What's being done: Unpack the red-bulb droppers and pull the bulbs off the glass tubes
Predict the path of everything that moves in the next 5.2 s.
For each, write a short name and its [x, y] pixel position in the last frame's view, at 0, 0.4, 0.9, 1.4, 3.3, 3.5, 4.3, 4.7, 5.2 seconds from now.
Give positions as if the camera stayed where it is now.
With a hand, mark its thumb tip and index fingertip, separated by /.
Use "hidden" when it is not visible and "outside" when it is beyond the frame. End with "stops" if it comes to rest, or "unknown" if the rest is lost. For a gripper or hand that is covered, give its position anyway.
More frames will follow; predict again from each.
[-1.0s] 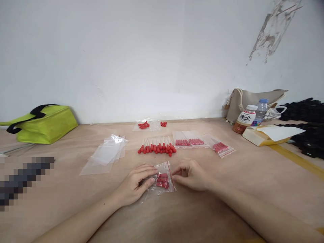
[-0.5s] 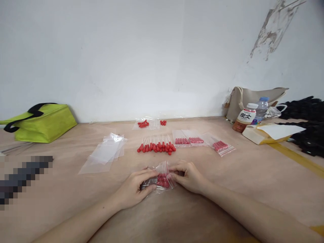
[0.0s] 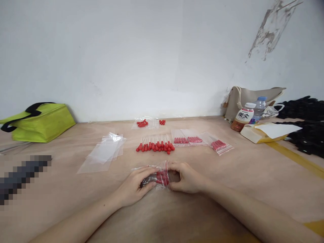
clear zip bag: [155, 177] [156, 177] [157, 179] [156, 179] [149, 186] [149, 186] [149, 186] [156, 185] [100, 159]
clear zip bag: [217, 144] [217, 144] [217, 144] [217, 144] [217, 144] [217, 144] [217, 144] [217, 144] [202, 154]
bunch of red-bulb droppers: [161, 178] [162, 175] [167, 176] [170, 177] [134, 144] [134, 145] [133, 147] stops
left hand: [154, 183]/[160, 171] [155, 186]/[162, 171] [155, 187]/[161, 172] [156, 188]/[161, 171] [143, 140]/[134, 143] [145, 142]/[135, 143] [141, 153]/[140, 149] [154, 186]/[157, 167] [107, 150]/[104, 151]
right hand: [171, 186]/[162, 176] [169, 176]/[162, 174] [171, 184]/[166, 178] [172, 185]/[169, 179] [174, 191]/[167, 178] [173, 189]/[168, 179] [173, 201]/[166, 183] [176, 187]/[167, 174] unknown

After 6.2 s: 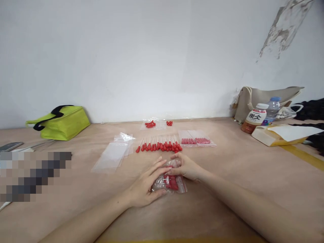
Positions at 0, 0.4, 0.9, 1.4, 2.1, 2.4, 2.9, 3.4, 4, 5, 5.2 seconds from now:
clear zip bag: [170, 179] [165, 179] [163, 184] [162, 184] [160, 184] [160, 184] [160, 184] [160, 187] [162, 180] [164, 176] [164, 176]
left hand: [166, 192]/[170, 169] [168, 181]/[175, 167] [177, 174]/[180, 173] [170, 167]/[173, 170] [172, 170]/[172, 171] [173, 170]/[174, 170] [170, 167]/[171, 173] [173, 172]/[170, 177] [166, 170]/[169, 166] [159, 177]/[164, 168] [160, 177]/[164, 168]
right hand: [168, 174]/[171, 161] [175, 173]/[180, 162] [173, 177]/[182, 165] [176, 177]/[175, 172] [180, 172]/[173, 174] [180, 172]/[176, 174] [180, 171]/[178, 175] [178, 177]/[180, 180] [183, 178]/[179, 181] [174, 186]/[170, 176] [175, 185]/[173, 176]

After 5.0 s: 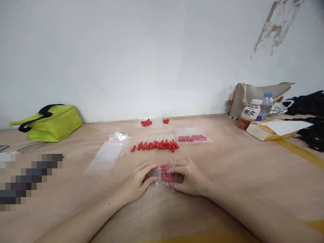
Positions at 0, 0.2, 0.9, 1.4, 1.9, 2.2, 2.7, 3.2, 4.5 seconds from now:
bunch of red-bulb droppers: [165, 176] [166, 175] [178, 172] [181, 170] [190, 147] [172, 159] [138, 141] [138, 143] [136, 146]
left hand: [155, 176]/[160, 167] [156, 176]/[161, 167] [155, 177]/[161, 168] [155, 177]/[160, 168] [157, 163]/[159, 158] [174, 149]/[174, 151] [149, 137]/[144, 138] [149, 140]/[141, 140] [158, 183]/[164, 169]
right hand: [171, 185]/[167, 175] [172, 184]/[170, 174] [181, 176]/[176, 175] [185, 173]/[182, 171] [195, 147]/[195, 145] [178, 158]/[178, 157] [181, 159]/[182, 153] [179, 163]/[180, 158] [178, 171]/[174, 172]

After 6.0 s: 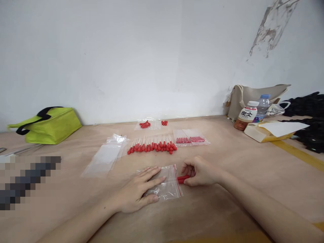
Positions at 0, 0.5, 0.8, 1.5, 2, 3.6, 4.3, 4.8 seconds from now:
clear zip bag: [163, 184] [163, 184] [158, 184] [158, 184] [158, 184] hidden [96, 164] [96, 164]
clear zip bag: [197, 137] [197, 137] [197, 137] [197, 137] [197, 137] [196, 137] [176, 159] [163, 182]
bunch of red-bulb droppers: [181, 180] [192, 167] [195, 142] [145, 140] [145, 145] stops
left hand: [156, 199]/[165, 177] [155, 198]/[164, 178] [155, 177]/[162, 170] [150, 138]/[148, 136] [152, 139]/[150, 140] unknown
right hand: [187, 183]/[183, 177] [201, 167]/[198, 163] [199, 146]/[200, 143] [180, 166]/[178, 166] [178, 168]/[177, 168] [203, 142]/[203, 144] [192, 142]/[196, 148] [175, 178]/[173, 166]

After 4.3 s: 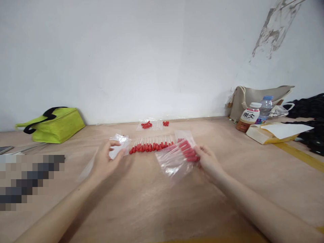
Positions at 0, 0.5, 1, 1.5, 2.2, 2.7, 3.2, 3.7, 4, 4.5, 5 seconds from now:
clear zip bag: [177, 159] [164, 182] [160, 186] [160, 187] [158, 188] [155, 184] [154, 188] [156, 185] [159, 180] [162, 178] [161, 178]
left hand: [123, 150]/[119, 145] [171, 175]/[173, 165] [173, 171]/[180, 168] [177, 172]/[179, 177] [173, 170]/[173, 174] [168, 165]/[171, 169] [173, 172]/[168, 177] [170, 166]/[170, 170] [158, 183]/[161, 164] [158, 182]/[164, 169] [158, 181]/[163, 170]
right hand: [193, 143]/[197, 149] [176, 178]/[174, 166] [174, 176]/[176, 163] [174, 178]/[177, 164] [175, 176]/[175, 164] [176, 175]/[171, 177] [178, 175]/[178, 180] [179, 177]/[177, 179] [177, 173]/[171, 174] [172, 184]/[169, 170] [169, 181]/[165, 176]

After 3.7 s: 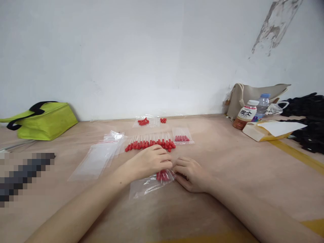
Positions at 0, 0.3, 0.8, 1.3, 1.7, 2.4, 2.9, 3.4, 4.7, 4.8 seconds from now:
clear zip bag: [152, 184] [156, 179] [159, 176] [157, 176] [160, 176] [160, 177] [160, 177] [160, 174] [162, 176] [163, 177]
bunch of red-bulb droppers: hidden [160, 166] [163, 171] [163, 172] [172, 166] [180, 133] [173, 141] stops
bunch of red-bulb droppers: hidden [160, 177] [163, 178] [163, 177] [163, 177] [163, 177] [163, 177] [163, 177] [174, 170] [179, 166]
left hand: [167, 164]/[167, 168] [154, 182]/[158, 162] [154, 180]/[160, 167] [154, 180]/[160, 168] [154, 180]/[159, 167] [154, 184]/[161, 168] [154, 184]/[161, 168] [154, 181]/[160, 165] [155, 180]/[161, 166] [154, 182]/[161, 166]
right hand: [176, 175]/[174, 177] [174, 171]/[168, 172] [169, 183]/[166, 168] [165, 179]/[162, 174] [175, 169]/[175, 163] [182, 136]/[178, 132] [178, 144]/[173, 137] [174, 174]/[171, 171] [176, 179]/[173, 170] [182, 172]/[178, 165]

